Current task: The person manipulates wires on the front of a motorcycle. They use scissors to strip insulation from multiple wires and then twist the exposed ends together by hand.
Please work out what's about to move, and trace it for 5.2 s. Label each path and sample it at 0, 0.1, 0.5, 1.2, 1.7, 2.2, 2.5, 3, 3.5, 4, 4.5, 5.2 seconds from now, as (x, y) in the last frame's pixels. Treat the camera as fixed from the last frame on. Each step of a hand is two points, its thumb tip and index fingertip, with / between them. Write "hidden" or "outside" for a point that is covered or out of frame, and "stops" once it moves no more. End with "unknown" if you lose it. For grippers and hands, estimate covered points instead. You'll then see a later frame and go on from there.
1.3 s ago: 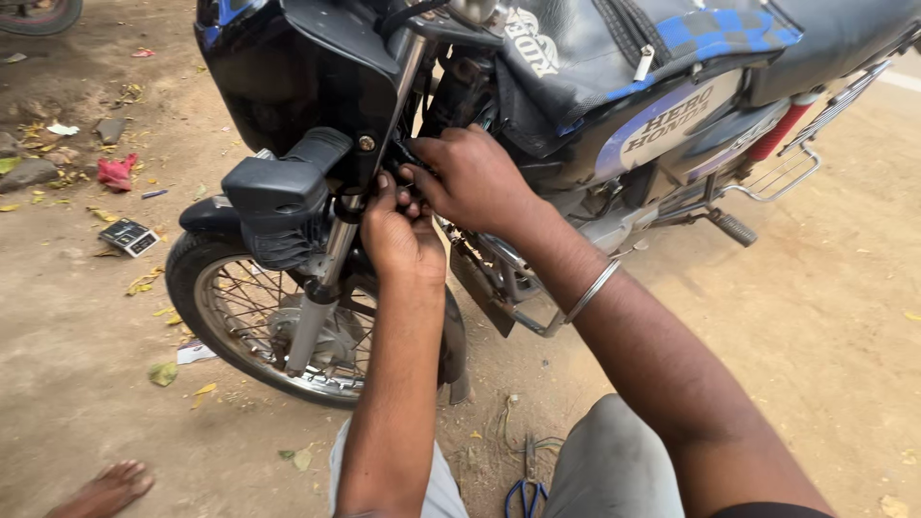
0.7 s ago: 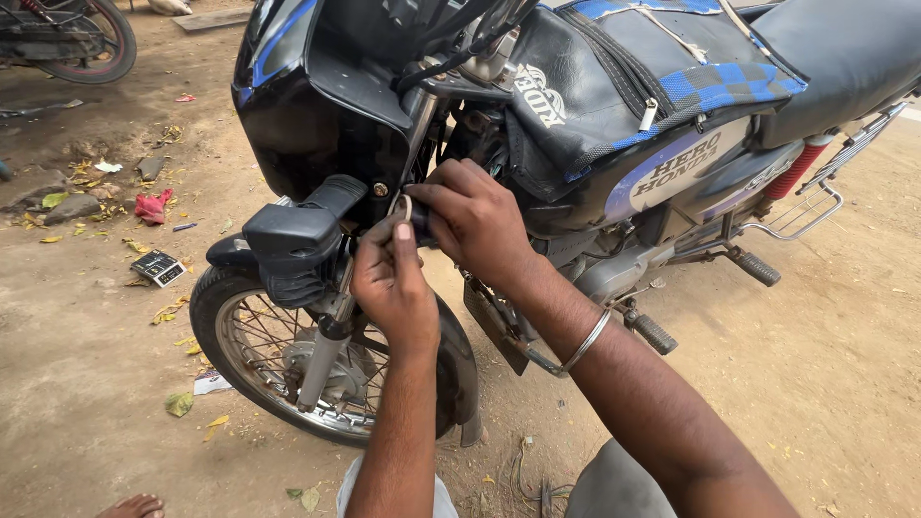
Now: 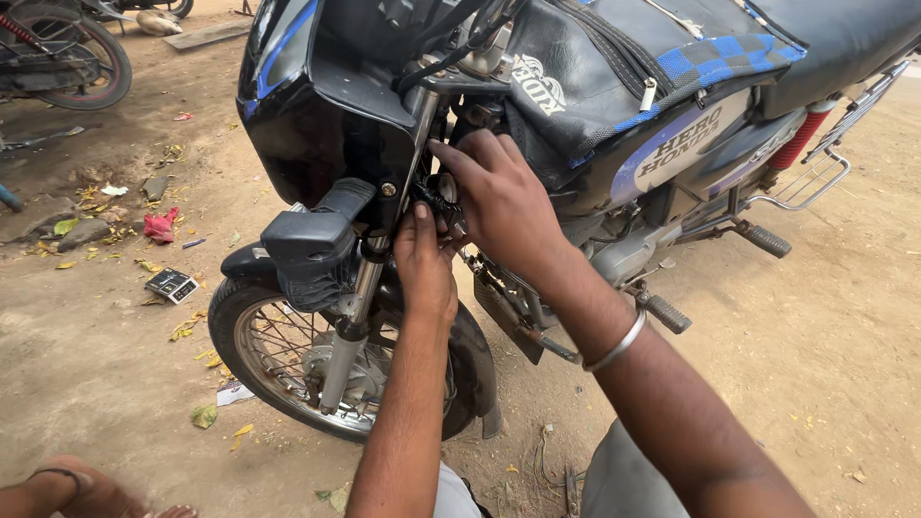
black electrical tape roll: (448, 189) (459, 233) (453, 241) (440, 168) (468, 184) (464, 168) (466, 208) (476, 228) hidden hidden hidden hidden
black taped wire bundle: (432, 200) (444, 206) (465, 204) (450, 205) (464, 209) (477, 198) (479, 202) (471, 203) (470, 210) (466, 195) (473, 198) (465, 198)
left hand: (421, 208)/(441, 215) (423, 214)/(439, 221) (433, 249)/(436, 238) (423, 192)/(443, 185) (438, 184)/(438, 184) (457, 186)/(456, 191) (453, 190)/(447, 196) (458, 197)/(464, 204) (453, 201)/(463, 209) (440, 187)/(450, 184) (450, 193)/(471, 199) (449, 195)/(459, 193)
right hand: (470, 202)/(457, 173) (479, 225)/(470, 207) (454, 216)/(441, 221) (447, 174)/(452, 176) (487, 207)/(494, 203) (474, 180)/(468, 191) (473, 204)/(465, 204) (478, 227)/(478, 253) (472, 231)/(467, 246) (509, 233)/(529, 185) (501, 208)/(516, 162) (501, 165)/(519, 143)

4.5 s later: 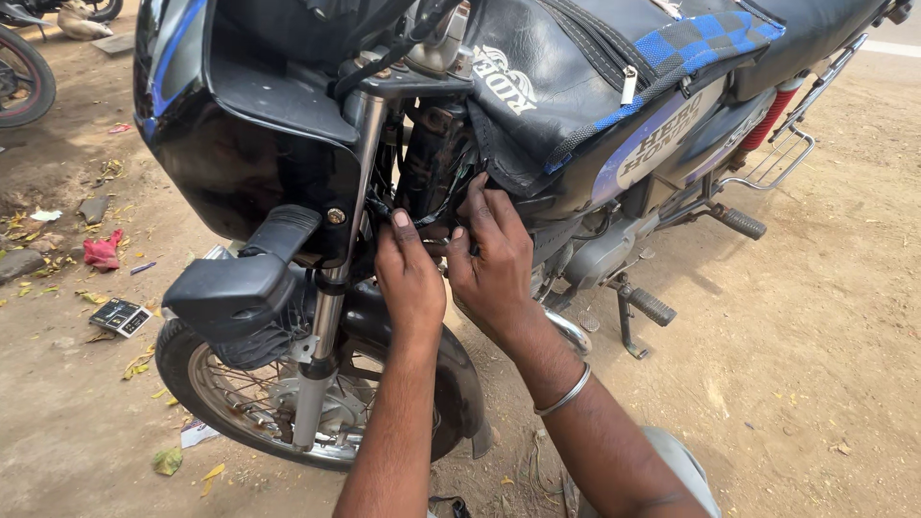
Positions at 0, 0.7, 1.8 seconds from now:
black taped wire bundle: (427, 219) (418, 221) (436, 247)
motorcycle steering assembly (handlebar, fairing, fork and wheel): (337, 220) (337, 220) (368, 267)
left hand: (400, 216)/(426, 218) (399, 217)/(412, 211) outside
right hand: (461, 230)/(473, 175) (454, 181)/(473, 153) (473, 236)/(473, 168)

